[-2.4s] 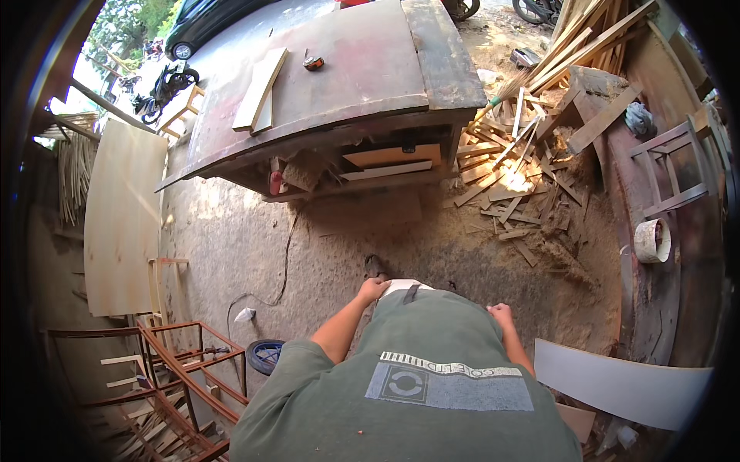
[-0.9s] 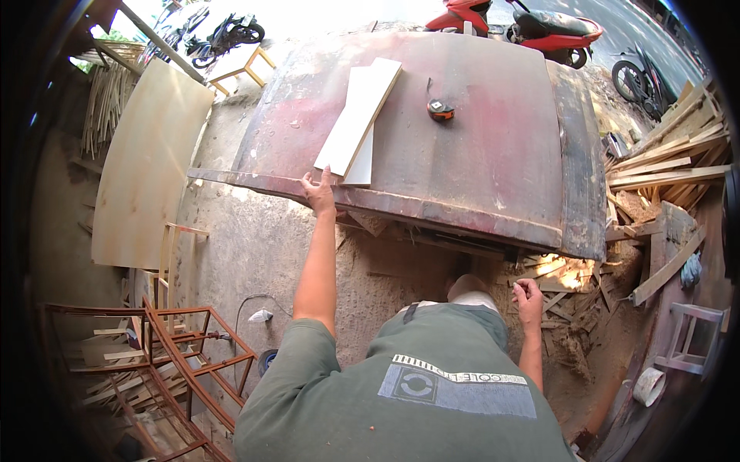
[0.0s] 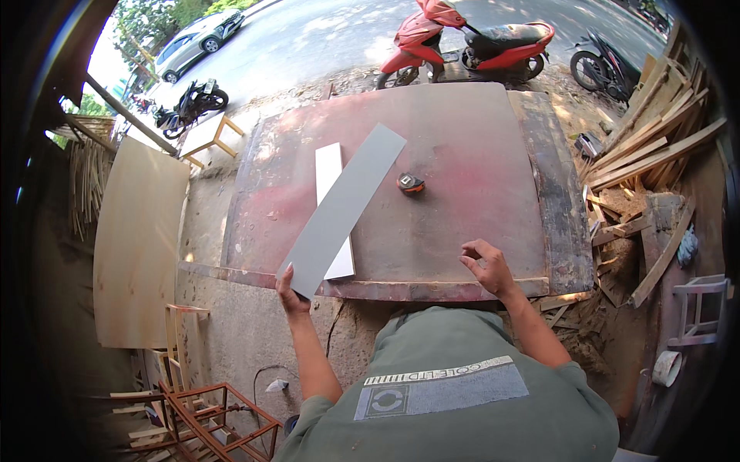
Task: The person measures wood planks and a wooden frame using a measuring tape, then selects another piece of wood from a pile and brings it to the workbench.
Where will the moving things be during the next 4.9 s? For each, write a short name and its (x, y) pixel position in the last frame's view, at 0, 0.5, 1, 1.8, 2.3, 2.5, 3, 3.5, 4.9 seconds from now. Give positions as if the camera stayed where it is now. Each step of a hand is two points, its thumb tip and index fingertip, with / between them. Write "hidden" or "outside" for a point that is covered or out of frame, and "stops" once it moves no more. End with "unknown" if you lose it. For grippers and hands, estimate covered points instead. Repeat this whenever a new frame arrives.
white laminated plank: (341, 208) (447, 261) (460, 229) stops
white laminated plank: hidden hidden (446, 263) (454, 265) (459, 266) (458, 269) (455, 265) (458, 261) (462, 266)
left hand: (290, 267)/(299, 255) (375, 241)/(381, 248) (370, 243)/(370, 241) (389, 249)/(369, 244) (382, 252)/(372, 252) (369, 247)/(367, 248) (379, 277)/(378, 273) (384, 271)/(377, 264) (382, 258)/(373, 250)
right hand: (460, 263)/(464, 249) (466, 282)/(445, 242) (475, 250)/(456, 217) (452, 230)/(454, 209) (447, 218)/(455, 209) (457, 265)/(465, 255) (466, 288)/(459, 264) (464, 278)/(458, 252) (438, 229)/(452, 214)

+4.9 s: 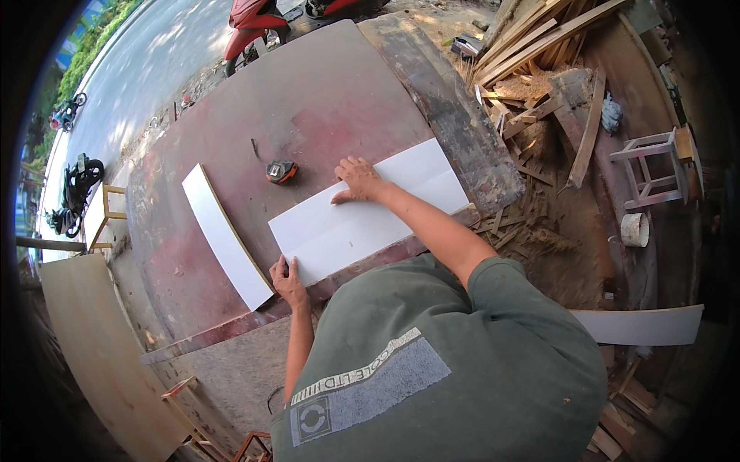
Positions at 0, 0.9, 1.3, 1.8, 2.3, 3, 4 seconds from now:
orange and black tape measure: (282, 172) (282, 172) (282, 172) (326, 210) (339, 266) (293, 295) (291, 296)
left hand: (294, 260)/(282, 255) (297, 255)/(287, 251) (286, 186)/(281, 158) (332, 221)/(332, 197) (356, 277)/(345, 262) (313, 286)/(303, 296) (306, 286)/(298, 294)
right hand: (333, 204)/(342, 180) (344, 198)/(351, 177) (372, 216)/(375, 194) (372, 221)/(371, 211) (436, 208)/(439, 208) (472, 195)/(478, 190) (307, 244)/(302, 246)

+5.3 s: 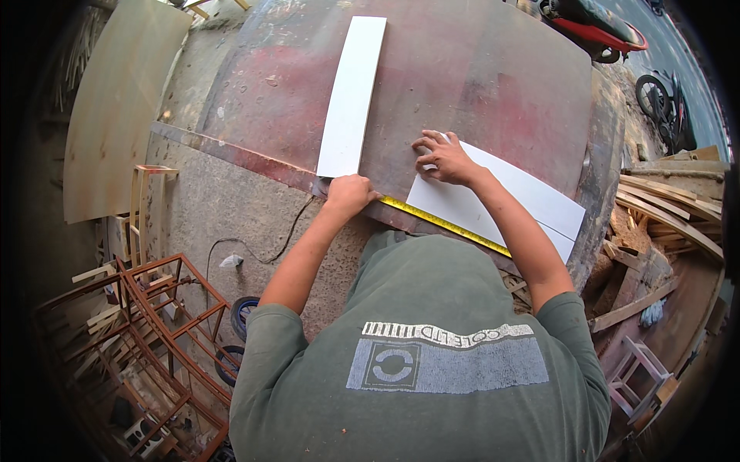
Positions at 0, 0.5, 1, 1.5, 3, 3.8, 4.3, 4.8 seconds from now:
right hand: (428, 176)/(423, 172) (493, 166)/(513, 146) (516, 181)/(541, 169) (586, 225)/(591, 231) (583, 240)/(595, 248) (497, 177)/(516, 166) stops

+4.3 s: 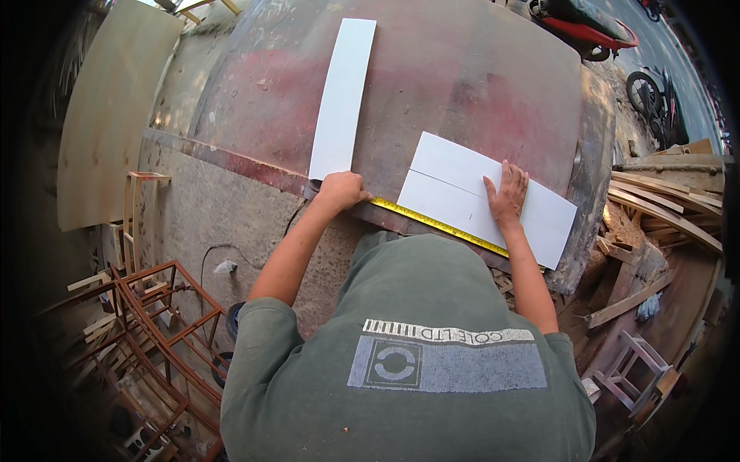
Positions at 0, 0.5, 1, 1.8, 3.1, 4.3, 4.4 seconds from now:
orange and black tape measure: (353, 193) (360, 199) (386, 212) (366, 145) stops
left hand: (372, 199)/(356, 197) (381, 211)/(363, 207) (411, 237)/(399, 212) (417, 183)/(404, 160) (410, 181)/(403, 164) (397, 255)/(402, 255) (396, 248)/(398, 246)
right hand: (485, 179)/(507, 161) (485, 177)/(506, 160) (497, 195)/(520, 173) (456, 181)/(486, 152) stops

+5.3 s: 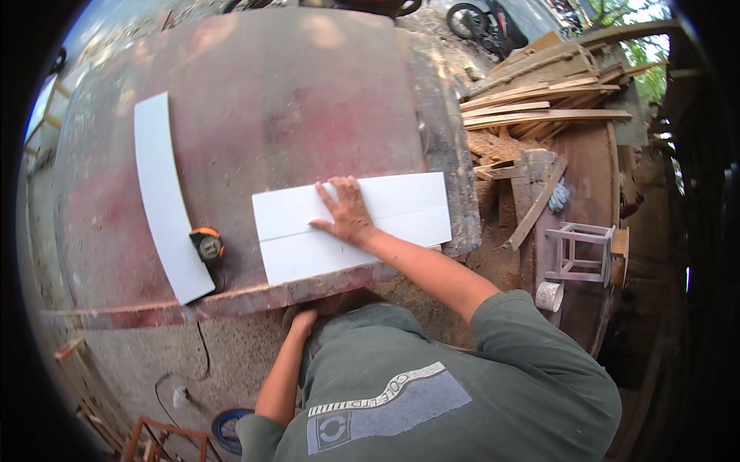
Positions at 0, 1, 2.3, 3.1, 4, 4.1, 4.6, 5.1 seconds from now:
white laminated plank: (353, 204) (353, 192) (339, 185) (338, 173) (362, 279) (359, 280) (360, 276) (364, 307)
white laminated plank: (358, 246) (359, 235) (346, 228) (355, 230) (371, 317) (367, 319) stops
red-stained sliding saw table top: (237, 156) (244, 142) (236, 142) (232, 133) (233, 238) stops
left hand: (320, 294)/(317, 296) (301, 302)/(285, 259) (296, 286)/(282, 248) (293, 272)/(262, 252) (323, 355)/(318, 350) (321, 330)/(318, 326) (339, 298)/(336, 295) (332, 308)/(330, 305)
right hand: (309, 223)/(317, 183) (308, 218)/(316, 182) (301, 206)/(307, 169) (296, 190)/(309, 151) (331, 285)/(335, 260) (331, 286)/(335, 261) (333, 273)/(343, 256) (337, 310)/(342, 287)

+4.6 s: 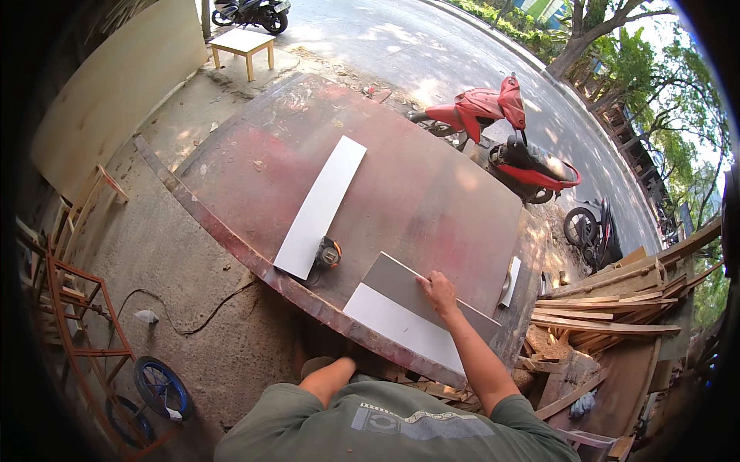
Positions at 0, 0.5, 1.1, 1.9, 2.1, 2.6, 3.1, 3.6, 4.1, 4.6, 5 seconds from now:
white laminated plank: (431, 298) (414, 323) (413, 330) (402, 268) (405, 251) (409, 246) (410, 248) (401, 253) (393, 252) stops
white laminated plank: (408, 328) (408, 328) (408, 338) (404, 276) (409, 259) (414, 252) (414, 253) (405, 260) stops
orange and black tape measure: (328, 253) (328, 253) (328, 253) (328, 253) (328, 253) (328, 253) (328, 253) (327, 245) (335, 248) (285, 330) (247, 397)
left hand: (370, 342)/(368, 342) (357, 345)/(356, 345) (312, 325)/(295, 331) (333, 298)/(333, 279) (349, 303)/(347, 283) (352, 300)/(350, 280) (352, 297)/(354, 281) (340, 280)/(340, 259) (353, 260)/(343, 242) (275, 321)/(272, 301) (266, 392)/(244, 365)
right hand: (417, 279)/(429, 279) (393, 310)/(409, 301) (389, 332)/(408, 311) (393, 274)/(391, 270) (395, 259)/(392, 256) (405, 254)/(398, 246) (404, 258)/(397, 247) (406, 265)/(394, 241) (377, 294)/(386, 267) (279, 314)/(278, 317) (254, 383)/(256, 379)

